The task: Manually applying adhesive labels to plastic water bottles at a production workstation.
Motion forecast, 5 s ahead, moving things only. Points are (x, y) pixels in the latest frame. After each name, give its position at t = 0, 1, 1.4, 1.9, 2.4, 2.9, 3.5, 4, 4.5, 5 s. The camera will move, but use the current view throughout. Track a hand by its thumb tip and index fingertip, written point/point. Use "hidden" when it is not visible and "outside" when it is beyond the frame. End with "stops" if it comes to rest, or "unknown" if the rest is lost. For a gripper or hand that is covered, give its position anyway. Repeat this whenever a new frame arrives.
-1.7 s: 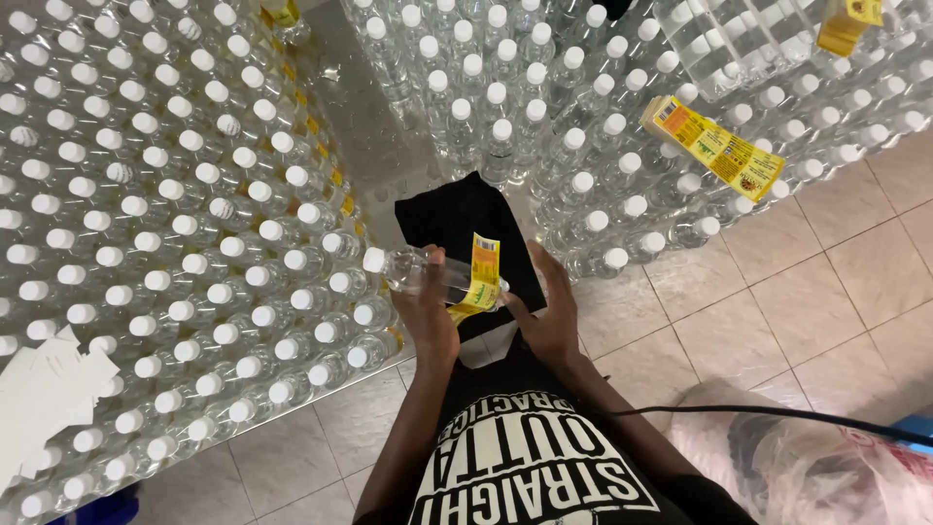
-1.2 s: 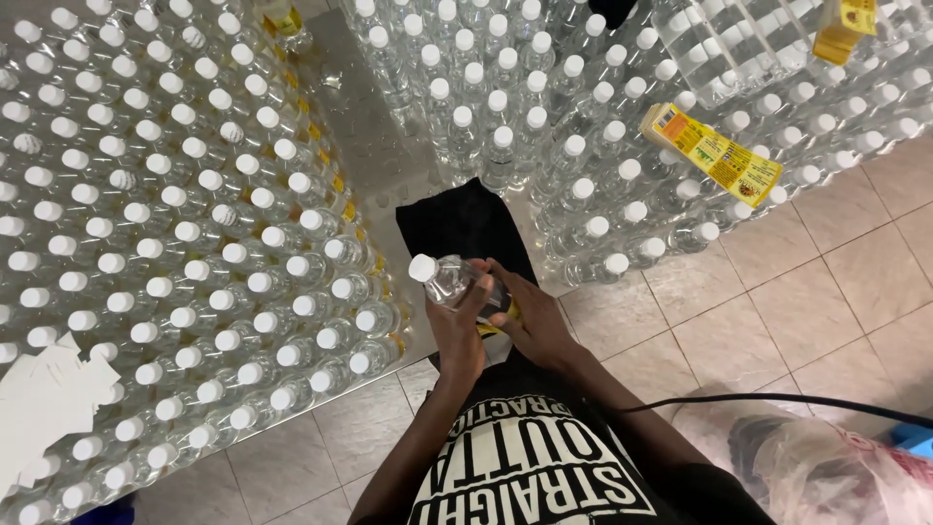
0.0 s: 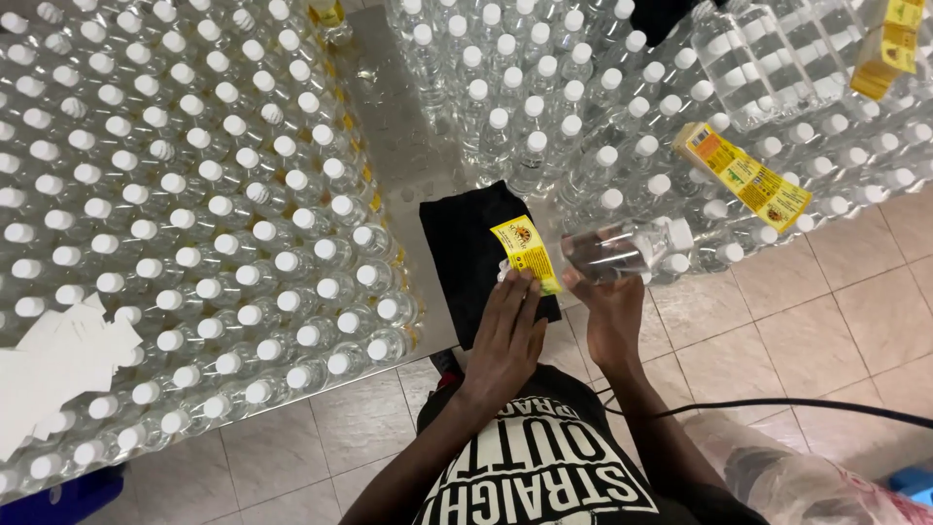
clear water bottle with white cap: (612, 252) (534, 286) (388, 72) (341, 12) (330, 3) (335, 24) stops
yellow adhesive label: (526, 255) (493, 287) (387, 111) (348, 39) (337, 21) (342, 40) stops
clear water bottle with white cap: hidden hidden hidden hidden hidden hidden (480, 227) (497, 276) stops
left hand: (546, 315)/(540, 284) (514, 306)/(473, 266) (508, 340)/(490, 304) (499, 347)/(499, 313) (500, 349)/(501, 314) (494, 350)/(495, 317) (489, 336)/(486, 305) (480, 337)/(473, 313) (483, 308)/(471, 283) (488, 299)/(473, 275)
right hand: (554, 270)/(588, 234) (514, 312)/(518, 256) (373, 103)/(394, 39) (325, 28)/outside (327, 24)/outside (411, 74)/(425, 30) (483, 191)/(516, 169) (467, 248)/(487, 235) (699, 171)/(709, 152) (743, 181)/(736, 173)

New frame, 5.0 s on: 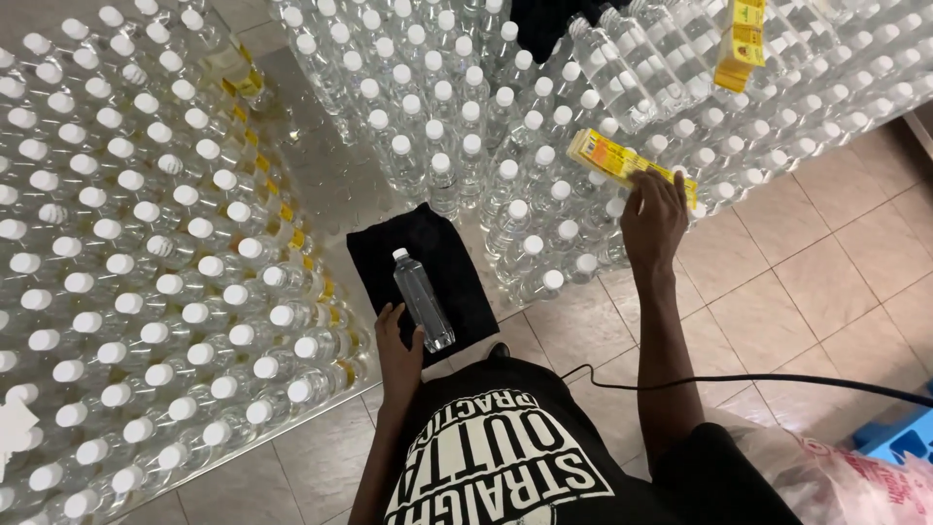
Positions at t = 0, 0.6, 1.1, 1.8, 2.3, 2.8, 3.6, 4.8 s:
yellow adhesive label: (636, 168) (432, 305) (366, 353) (477, 367) (514, 371) (468, 339) (397, 323) (410, 284)
white label backing strip: hidden (442, 299) (383, 325) (479, 341) (515, 350) (444, 336) (400, 312) outside
left hand: (418, 328)/(401, 305) (403, 315)/(385, 290) (347, 371)/(339, 349) (450, 387)/(452, 374) (503, 376)/(497, 362) (427, 362)/(423, 354) (409, 367)/(387, 329) outside
right hand: (635, 184)/(627, 178) (454, 302)/(457, 287) (364, 367)/(344, 347) (478, 377)/(460, 354) (504, 366)/(495, 356) (485, 342)/(490, 344) (417, 317)/(417, 319) (430, 290)/(434, 270)

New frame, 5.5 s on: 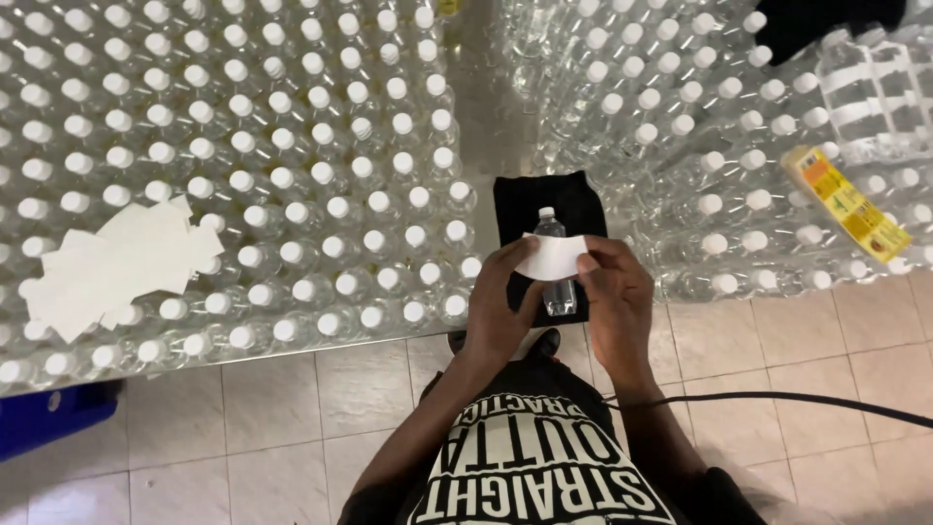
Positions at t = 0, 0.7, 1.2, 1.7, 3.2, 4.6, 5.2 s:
clear water bottle with white cap: (555, 265) (555, 265) (555, 265) (555, 265) (555, 265) (541, 253) (586, 260)
yellow adhesive label: (551, 257) (575, 271) (568, 285) (568, 284) (554, 283) (565, 305) (610, 305)
left hand: (541, 274)/(530, 242) (568, 294)/(552, 234) (567, 293)/(555, 293) (563, 283)/(549, 293) (553, 285)/(536, 290) (580, 244)/(536, 214) (634, 264)/(599, 216)
right hand: (585, 256)/(580, 239) (590, 268)/(592, 269) (589, 286)/(589, 285) (584, 280)/(585, 285) (563, 286)/(575, 280) (559, 299)/(591, 252) (614, 303)/(606, 258)

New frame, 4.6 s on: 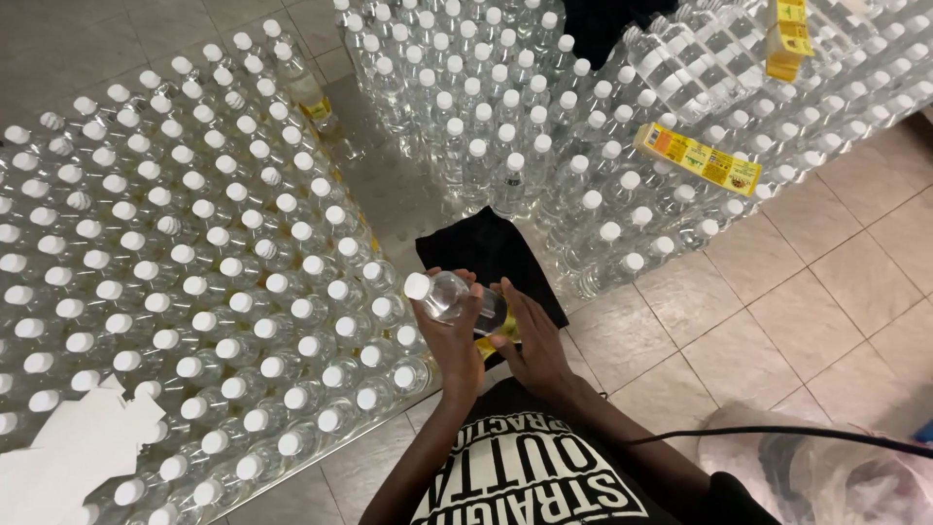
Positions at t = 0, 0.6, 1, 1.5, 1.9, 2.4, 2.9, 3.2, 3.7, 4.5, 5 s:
clear water bottle with white cap: (459, 302) (504, 290) (607, 249) (654, 209) (598, 255) (538, 282) (399, 124) (337, 112) (323, 114) (321, 121) (314, 111)
yellow adhesive label: (496, 341) (538, 323) (585, 272) (582, 201) (553, 251) (500, 269) (385, 156) (342, 135) (329, 136) (328, 140) (324, 129)
left hand: (483, 285)/(439, 271) (535, 284)/(492, 253) (649, 262)/(605, 202) (600, 252)/(585, 219) (561, 255)/(543, 231) (527, 281)/(506, 249) (464, 324)/(433, 285) (383, 383)/(361, 365) (379, 397)/(361, 382) (383, 417)/(371, 403) (413, 396)/(408, 380)
right hand: (490, 338)/(503, 285) (541, 322)/(523, 283) (593, 280)/(601, 234) (626, 240)/(632, 208) (584, 299)/(585, 235) (550, 316)/(539, 273) (402, 151)/(411, 101) (330, 122)/(347, 77) (313, 127)/(326, 85) (328, 149)/(336, 113) (371, 145)/(363, 109)

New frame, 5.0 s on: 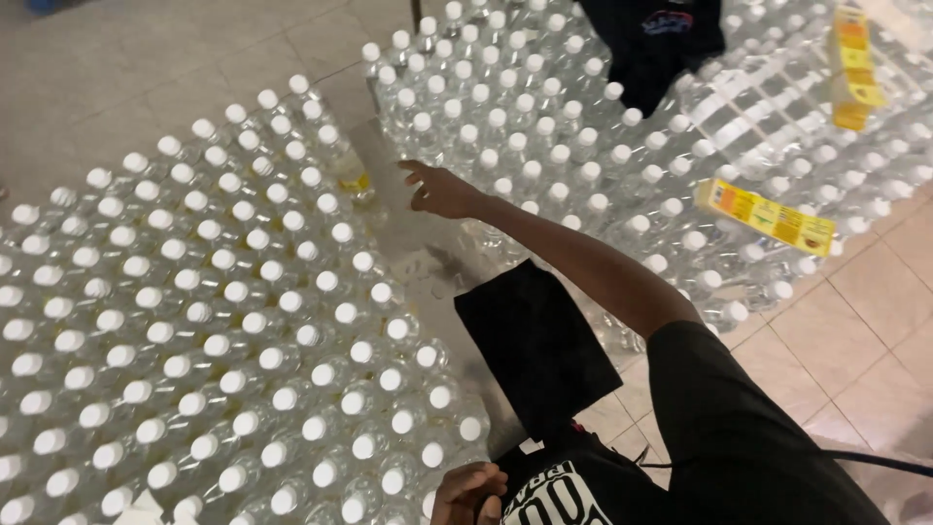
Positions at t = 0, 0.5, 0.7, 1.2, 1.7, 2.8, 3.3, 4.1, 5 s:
clear water bottle with white cap: hidden hidden hidden hidden hidden (542, 324) (533, 346) stops
yellow adhesive label: (770, 219) (770, 219) (771, 213) (641, 243) (497, 439) (512, 450) (507, 441) (491, 402) (628, 407)
white label backing strip: hidden hidden hidden (638, 244) (495, 439) (509, 450) (504, 442) (487, 402) (620, 406)
left hand: (492, 497)/(484, 477) (517, 465)/(513, 447) (546, 456)/(545, 441) (541, 435)/(513, 399) (476, 458)/(461, 453) (448, 458)/(449, 436) (437, 460)/(443, 438) (458, 435)/(452, 411) (584, 394)/(583, 390)
right hand: (411, 202)/(400, 163) (733, 228)/(733, 201) (755, 238)/(741, 215) (677, 255)/(663, 252) (450, 240)/(427, 225) (526, 296)/(546, 268) (502, 323)/(518, 304) (548, 366)/(551, 345) (617, 394)/(599, 380)

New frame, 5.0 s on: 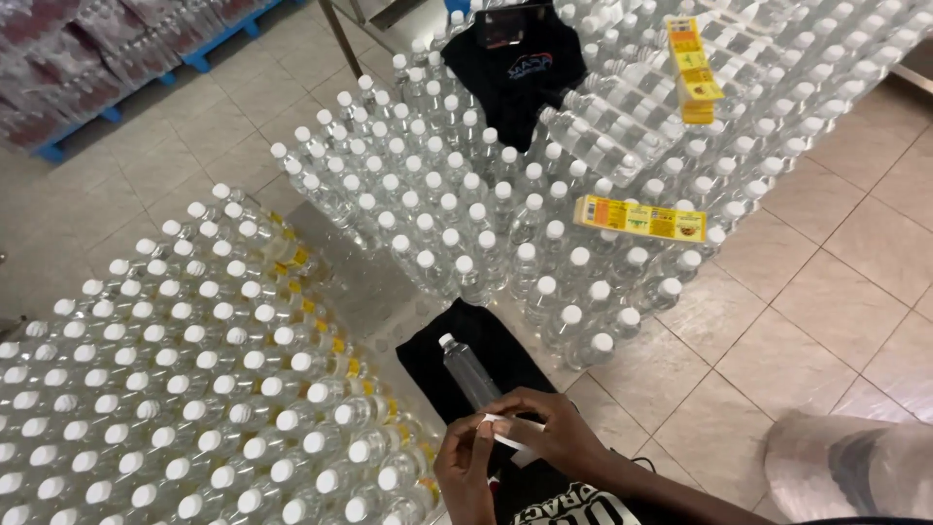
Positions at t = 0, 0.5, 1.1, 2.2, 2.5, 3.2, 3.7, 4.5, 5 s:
yellow adhesive label: (513, 435) (607, 379) (577, 424) (404, 501) (426, 391) (468, 378) (472, 392) (477, 379) (495, 379)
white label backing strip: (513, 435) (585, 388) (564, 409) outside outside outside hidden hidden hidden
left hand: (485, 427)/(488, 423) (569, 399)/(562, 389) (549, 398)/(518, 377) outside/(355, 502) outside outside (474, 412)/(464, 391) (461, 388)/(461, 383) (480, 391)/(477, 382)
right hand: (496, 425)/(485, 414) (621, 370)/(610, 367) (618, 365)/(600, 354) (433, 481)/(423, 472) (473, 372)/(476, 366) (513, 371)/(503, 357) (481, 407)/(472, 387) (516, 416)/(503, 399) (521, 374)/(516, 374)

